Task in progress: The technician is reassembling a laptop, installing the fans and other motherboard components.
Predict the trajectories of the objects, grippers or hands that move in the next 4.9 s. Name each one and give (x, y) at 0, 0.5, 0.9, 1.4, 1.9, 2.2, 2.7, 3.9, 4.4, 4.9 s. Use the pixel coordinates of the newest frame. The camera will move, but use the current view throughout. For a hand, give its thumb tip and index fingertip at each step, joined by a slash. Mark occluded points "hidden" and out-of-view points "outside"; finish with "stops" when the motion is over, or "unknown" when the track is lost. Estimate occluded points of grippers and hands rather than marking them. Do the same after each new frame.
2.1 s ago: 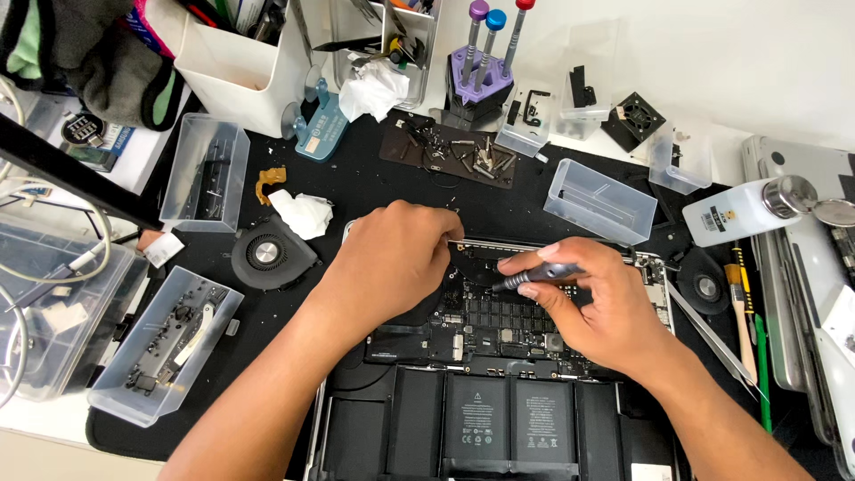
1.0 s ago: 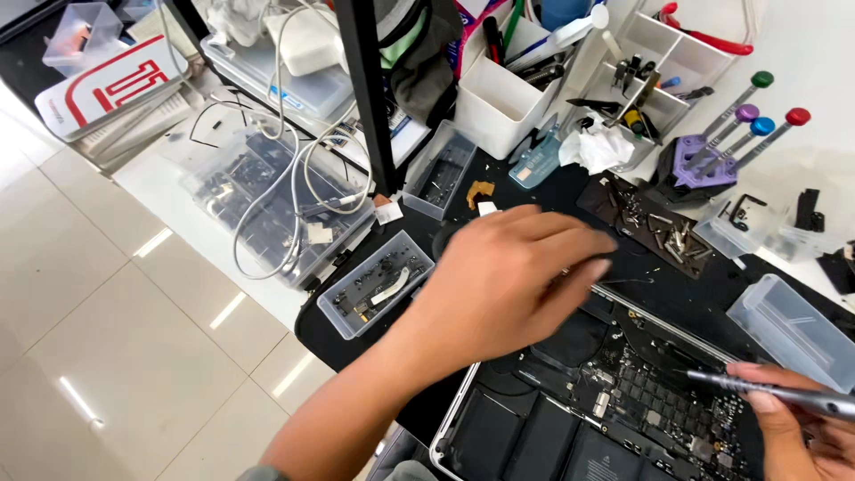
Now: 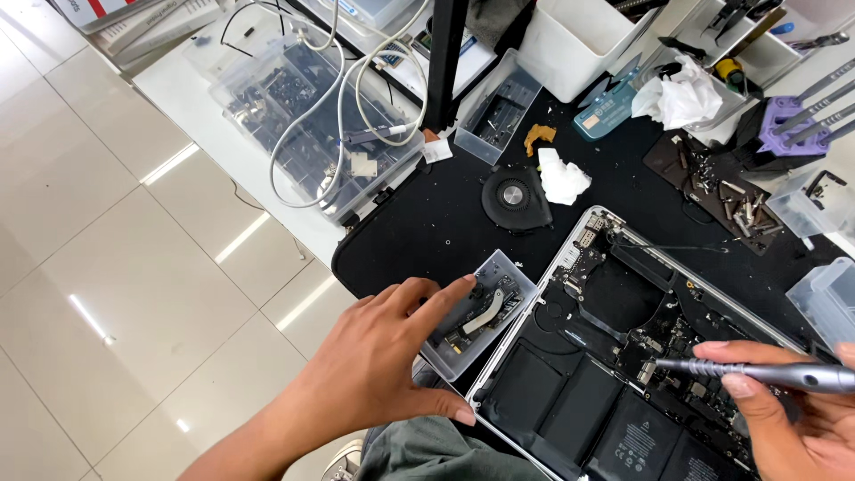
silver precision screwdriver: (768, 374) (643, 296) (566, 266) (543, 275) (537, 280) (545, 276) (569, 264) (544, 275) (552, 275) (551, 278)
left hand: (477, 423)/(471, 276) (460, 229)/(463, 221) (435, 218)/(444, 218) (431, 215)/(443, 214) (428, 214)/(442, 212) (427, 213)/(441, 212) (427, 214)/(441, 213) (447, 244)/(458, 226) (472, 294)/(479, 285) (473, 298)/(478, 291)
right hand: (727, 368)/(717, 362) (611, 306)/(687, 277) (541, 276)/(590, 245) (522, 284)/(562, 252) (516, 288)/(546, 262) (521, 282)/(560, 256) (547, 267)/(603, 250) (520, 282)/(565, 255) (525, 283)/(586, 258) (523, 286)/(583, 256)

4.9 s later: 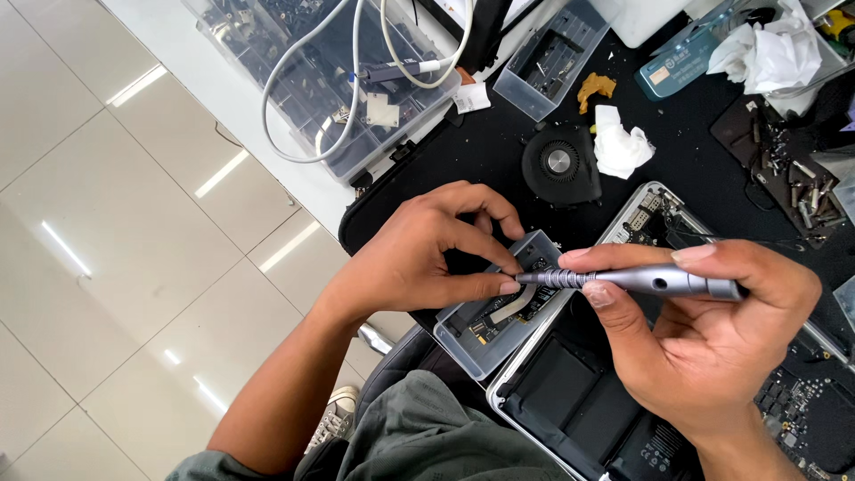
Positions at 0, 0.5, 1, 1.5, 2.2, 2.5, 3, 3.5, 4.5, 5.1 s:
silver precision screwdriver: (631, 281) (650, 278) (670, 286) (636, 309) (609, 312) (620, 311) outside (816, 384) (785, 380) (750, 374)
left hand: (515, 288)/(519, 279) (515, 297)/(524, 271) (513, 291)/(515, 277) (510, 296)/(498, 280) (514, 291)/(498, 280) (517, 295)/(505, 281) (519, 290)/(520, 244) (520, 273)/(518, 242) stops
right hand: (585, 283)/(690, 261) (605, 278)/(719, 262) (624, 279)/(747, 278) (590, 310)/(703, 297) (561, 328)/(644, 294) (569, 315)/(661, 294) (805, 387)/outside (757, 376)/outside (737, 378)/outside (692, 381)/(787, 366)

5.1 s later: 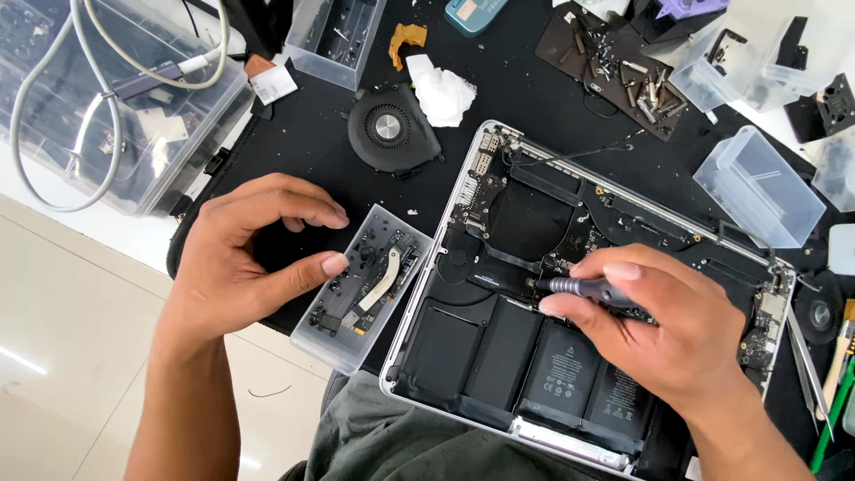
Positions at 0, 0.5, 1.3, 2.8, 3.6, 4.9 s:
right hand: (553, 311)/(612, 273) (569, 294)/(631, 257) (565, 298)/(620, 261) (563, 328)/(625, 265) (571, 298)/(617, 263) unknown

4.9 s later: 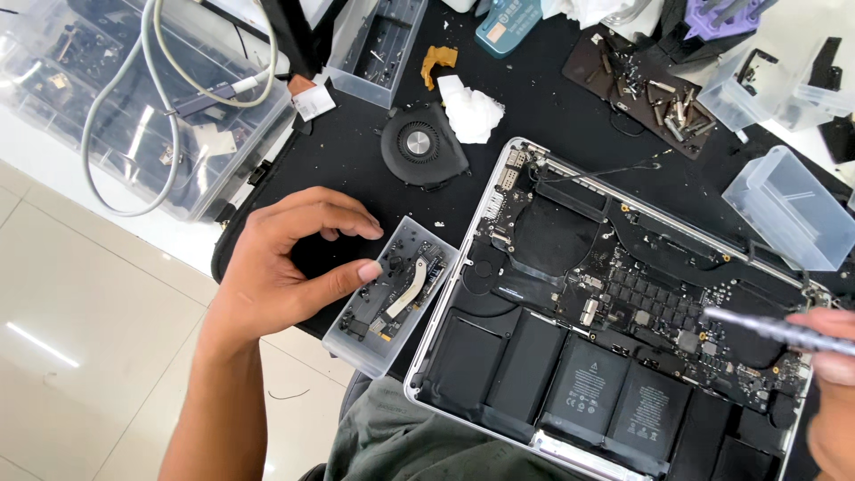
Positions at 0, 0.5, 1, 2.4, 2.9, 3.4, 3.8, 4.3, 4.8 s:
silver precision screwdriver: hidden hidden (819, 458) hidden hidden outside (763, 309) (783, 246) (725, 262)
black laptop cooling fan: (421, 146) (421, 146) (421, 146) (418, 138) (425, 134) (534, 293) (539, 275) (677, 224) (559, 230)
left hand: (380, 266)/(375, 240) (384, 264)/(381, 244) (382, 244)/(380, 227) (436, 189)/(432, 87) (461, 141)/(433, 114) (568, 295)/(529, 275) (563, 260)/(538, 259) (736, 197)/(695, 194) (596, 193)/(575, 199)

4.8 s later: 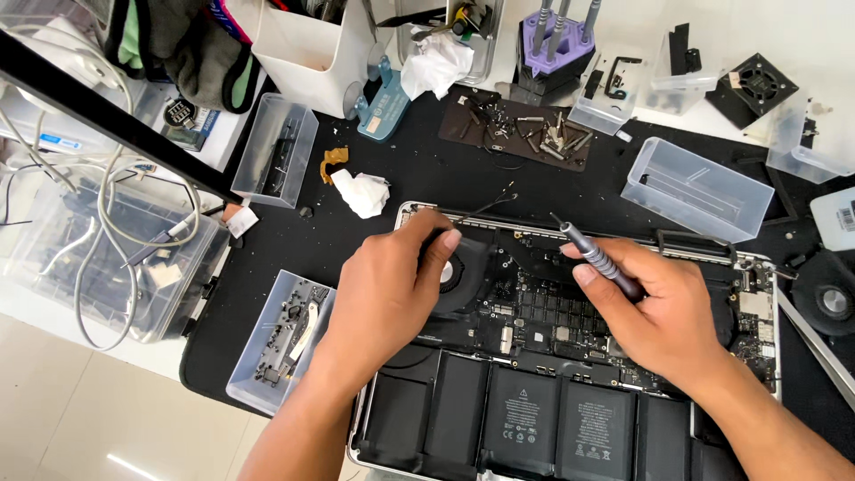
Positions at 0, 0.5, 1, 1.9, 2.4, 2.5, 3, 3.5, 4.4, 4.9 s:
silver precision screwdriver: (601, 262) (550, 385) (593, 393) (503, 348) (501, 342) (500, 335) (502, 318) (732, 252) (831, 424) (831, 424)
black laptop cooling fan: (450, 271) (479, 312) (510, 309) (451, 282) (447, 278) stops
left hand: (448, 236)/(441, 243) (464, 265)/(470, 277) (429, 229)/(424, 231) (431, 226)/(427, 222) (433, 213)/(424, 218) (432, 219)/(435, 206) (434, 245)/(435, 222) (442, 243)/(436, 214) (484, 264)/(483, 237) (481, 269)/(480, 239)
right hand: (582, 272)/(569, 249) (518, 352)/(524, 323) (575, 329)/(557, 316) (493, 299)/(486, 289) (487, 302)/(482, 284) (492, 290)/(495, 288) (517, 287)/(490, 279) (700, 270)/(686, 222) (782, 389)/(774, 378) (760, 371)/(755, 380)

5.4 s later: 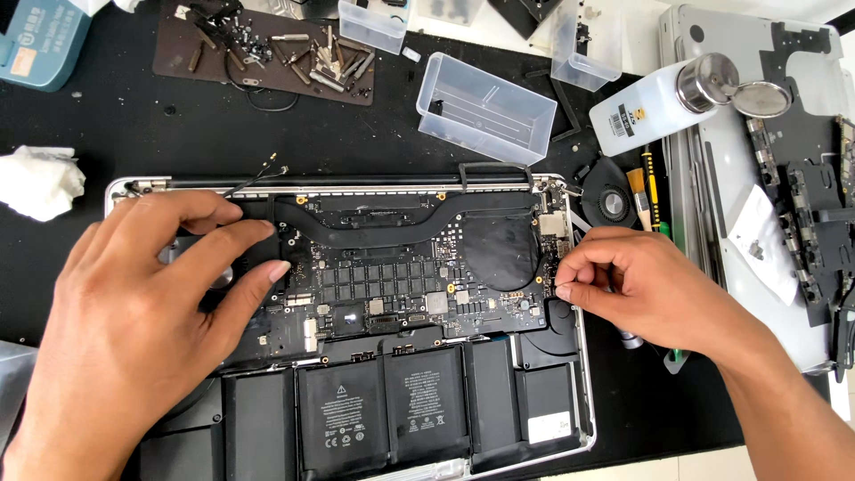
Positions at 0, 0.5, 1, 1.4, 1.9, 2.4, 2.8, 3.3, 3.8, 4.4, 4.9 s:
left hand: (269, 268)/(257, 226) (276, 265)/(265, 231) (279, 271)/(268, 236) (352, 297)/(343, 258) (530, 326)/(543, 261) (541, 331)/(547, 251) (538, 328)/(548, 250) (544, 321)/(548, 249) (550, 328)/(547, 251) (545, 317)/(550, 252) (549, 316)/(550, 252)
right hand: (563, 294)/(564, 296) (563, 293)/(576, 280) (568, 278)/(575, 276) (591, 261)/(579, 245) (585, 264)/(570, 248) (592, 267)/(575, 255) (592, 264)/(575, 259) (597, 266)/(573, 263) (589, 268)/(568, 262) (599, 266)/(575, 260) (599, 268)/(576, 259)

